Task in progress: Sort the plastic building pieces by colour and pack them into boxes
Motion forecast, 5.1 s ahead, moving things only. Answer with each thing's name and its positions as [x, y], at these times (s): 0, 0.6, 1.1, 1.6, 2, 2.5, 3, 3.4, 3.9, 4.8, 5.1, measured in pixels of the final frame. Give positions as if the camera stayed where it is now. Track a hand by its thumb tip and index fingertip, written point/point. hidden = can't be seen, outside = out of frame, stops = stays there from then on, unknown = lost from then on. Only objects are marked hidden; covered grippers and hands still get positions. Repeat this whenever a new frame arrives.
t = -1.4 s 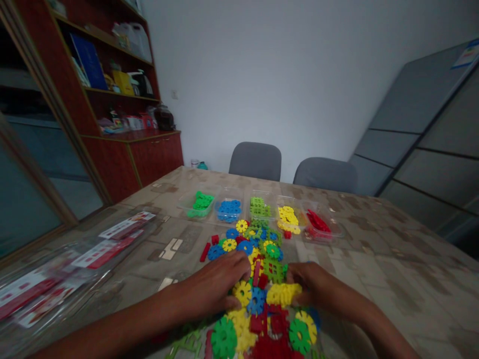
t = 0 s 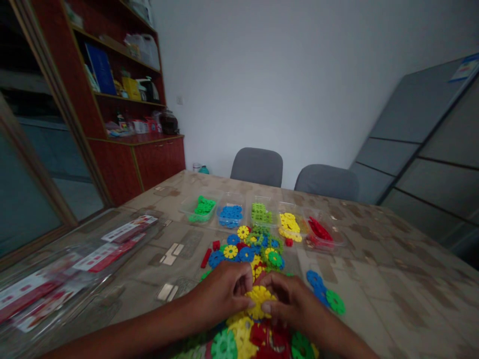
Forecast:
bunch of yellow gear pieces: [259, 301] [303, 228] [291, 230] hidden hidden hidden hidden hidden hidden hidden hidden
bunch of blue gear pieces: hidden hidden hidden hidden hidden hidden [238, 286] [235, 273] [245, 256] [231, 265] [229, 240]
bunch of blue gear pieces: [315, 281] [315, 281] [315, 281] [315, 281] [315, 281] [315, 281] [315, 281] [302, 279] [303, 280] [311, 301] [316, 293]
left hand: [248, 304]/[246, 295] [241, 269]/[244, 269] [224, 256]/[230, 251] [227, 266]/[236, 258] [233, 276]/[239, 273] [232, 304]/[242, 285] [229, 306]/[243, 284] [230, 275]/[237, 273] [240, 260]/[249, 253] [229, 266]/[228, 265] [227, 241]/[231, 238]
right hand: [260, 306]/[259, 296] [303, 226]/[303, 229] [304, 238]/[300, 238] [326, 292]/[314, 285] [306, 295]/[301, 301] [298, 324]/[291, 308] [317, 305]/[305, 297] [310, 298]/[306, 288] [300, 290]/[298, 278] [323, 311]/[314, 299] [316, 295]/[323, 299]

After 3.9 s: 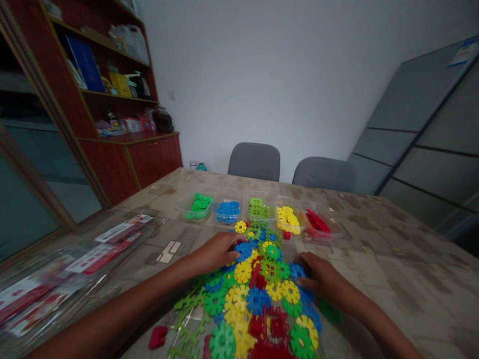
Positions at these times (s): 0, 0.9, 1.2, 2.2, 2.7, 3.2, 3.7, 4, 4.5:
bunch of blue gear pieces: [242, 251] [228, 261] [225, 236] hidden hidden hidden hidden hidden hidden
bunch of blue gear pieces: [298, 273] [306, 295] [310, 287] hidden hidden hidden hidden hidden hidden
yellow gear piece: hidden hidden hidden hidden [239, 277] [239, 277] [236, 277] [238, 282] [260, 269]
left hand: [238, 256]/[246, 248] [226, 262]/[225, 261] [223, 237]/[228, 234] [213, 205]/[217, 199] [200, 270]/[224, 260] [194, 276]/[208, 264] [207, 271]/[223, 260] [207, 273]/[217, 266] [210, 264]/[211, 258]
right hand: [298, 282]/[296, 270] [321, 302]/[312, 290] [314, 286]/[320, 290] [242, 204]/[240, 203] [272, 275]/[263, 272] [244, 290]/[237, 284] [242, 282]/[240, 290] [243, 287]/[239, 292] [262, 267]/[257, 276]

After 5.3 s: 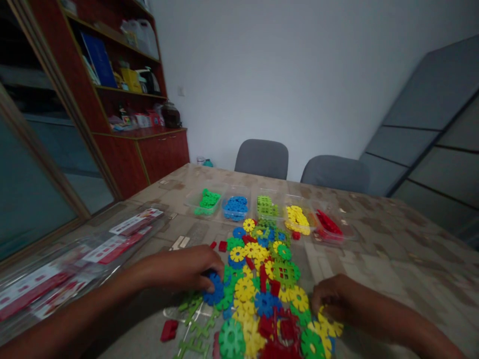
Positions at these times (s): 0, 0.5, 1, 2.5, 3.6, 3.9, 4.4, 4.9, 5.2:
bunch of blue gear pieces: [213, 288] [222, 274] [220, 277] [234, 228] hidden hidden hidden hidden hidden
yellow gear piece: [329, 319] [329, 335] [316, 294] hidden hidden hidden hidden hidden hidden
blue gear piece: hidden hidden [324, 309] [314, 266] hidden hidden hidden hidden hidden
bunch of yellow gear pieces: hidden hidden hidden [310, 300] [309, 301] [311, 293] [302, 296] [313, 294] [307, 317]
bunch of yellow gear pieces: hidden hidden hidden [244, 289] [245, 291] [244, 292] [244, 290] [242, 294] [242, 303]
left hand: [209, 292]/[219, 289] [223, 275]/[227, 273] [223, 276]/[230, 274] [227, 225]/[232, 224] [243, 308]/[258, 278] [239, 299]/[245, 287] [238, 302]/[252, 286] [235, 302]/[243, 294] [233, 320]/[257, 305]
right hand: [329, 315]/[315, 320] [334, 346]/[325, 325] [309, 286]/[313, 295] [311, 261]/[305, 259] [327, 318]/[307, 292] [322, 304]/[311, 296] [309, 308]/[308, 298] [315, 305]/[315, 299] [324, 339]/[298, 315]

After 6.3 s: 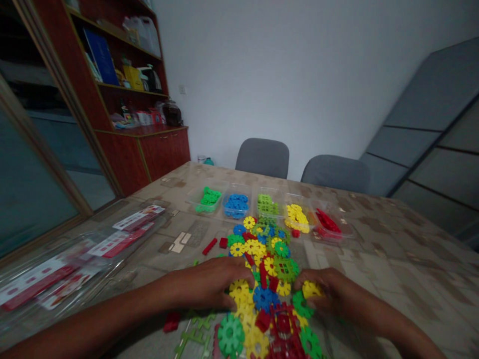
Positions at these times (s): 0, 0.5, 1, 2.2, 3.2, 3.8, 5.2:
bunch of yellow gear pieces: [311, 290] [307, 288] [303, 301] [306, 306] [303, 212] hidden hidden
bunch of yellow gear pieces: [239, 290] [232, 284] [243, 289] [245, 281] [295, 213] hidden hidden
pile of mixed plastic building pieces: [258, 295] [258, 295] [258, 295] [258, 295] [258, 295] [258, 295] [255, 284]
left hand: [232, 313]/[255, 292] [232, 286]/[245, 287] [239, 306]/[255, 290] [243, 285]/[239, 279] [299, 205]/[295, 203] [243, 247]/[248, 247] [249, 249]/[254, 232]
right hand: [311, 303]/[303, 304] [314, 290]/[304, 294] [312, 311]/[289, 296] [308, 322]/[299, 303] [305, 202]/[304, 203] [288, 265]/[278, 256] [273, 255]/[267, 244]

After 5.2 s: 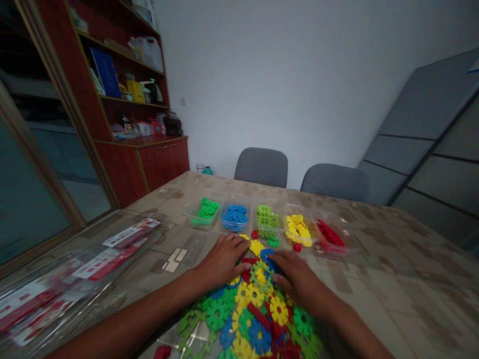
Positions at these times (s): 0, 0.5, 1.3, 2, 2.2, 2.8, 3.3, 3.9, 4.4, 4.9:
bunch of blue gear pieces: hidden hidden [278, 281] [280, 281] [275, 279] [291, 264] [290, 271] [289, 272] [253, 207] hidden
blue gear piece: hidden hidden [272, 260] [272, 260] [272, 260] [268, 256] [256, 257] [224, 210] hidden hidden
left hand: [248, 265]/[254, 247] [244, 260]/[251, 253] [248, 281]/[254, 268] [250, 278]/[256, 277] [252, 278]/[256, 278] [260, 257]/[270, 255] [252, 259]/[257, 256] [226, 211]/[232, 202] [212, 218]/[220, 215] [218, 255]/[230, 253]
right hand: [274, 272]/[268, 260] [257, 264]/[249, 255] [304, 301]/[288, 284] [283, 289]/[281, 282] [279, 278]/[275, 280] [297, 258]/[289, 256] [295, 278]/[289, 268] [289, 275]/[286, 268] [248, 201]/[249, 201] [285, 263]/[273, 260]

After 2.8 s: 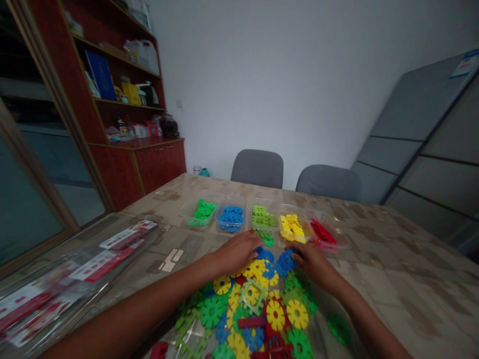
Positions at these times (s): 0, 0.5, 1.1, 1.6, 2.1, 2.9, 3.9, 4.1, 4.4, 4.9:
bunch of blue gear pieces: [285, 262] [284, 269] [283, 270] [248, 208] hidden hidden hidden hidden hidden hidden
blue gear piece: [260, 253] [249, 254] [218, 210] hidden hidden hidden hidden hidden hidden hidden
green gear pieces: hidden hidden [215, 263] [215, 263] [215, 263] [215, 263] [213, 266] [213, 269] [213, 273] [201, 276]
left hand: [255, 256]/[264, 253] [247, 259]/[252, 255] [222, 212]/[227, 203] [207, 219]/[216, 216] [213, 255]/[225, 253] [201, 289]/[220, 268] [211, 279]/[220, 261] [209, 285]/[220, 267] [208, 287]/[219, 272] [204, 287]/[212, 281]
right hand: [290, 256]/[283, 254] [289, 275]/[283, 266] [282, 273]/[280, 265] [243, 202]/[244, 202] [279, 261]/[268, 258] [281, 277]/[279, 277] [301, 304]/[287, 287] [288, 300]/[280, 285] [254, 327]/[252, 302] [268, 293]/[260, 291]

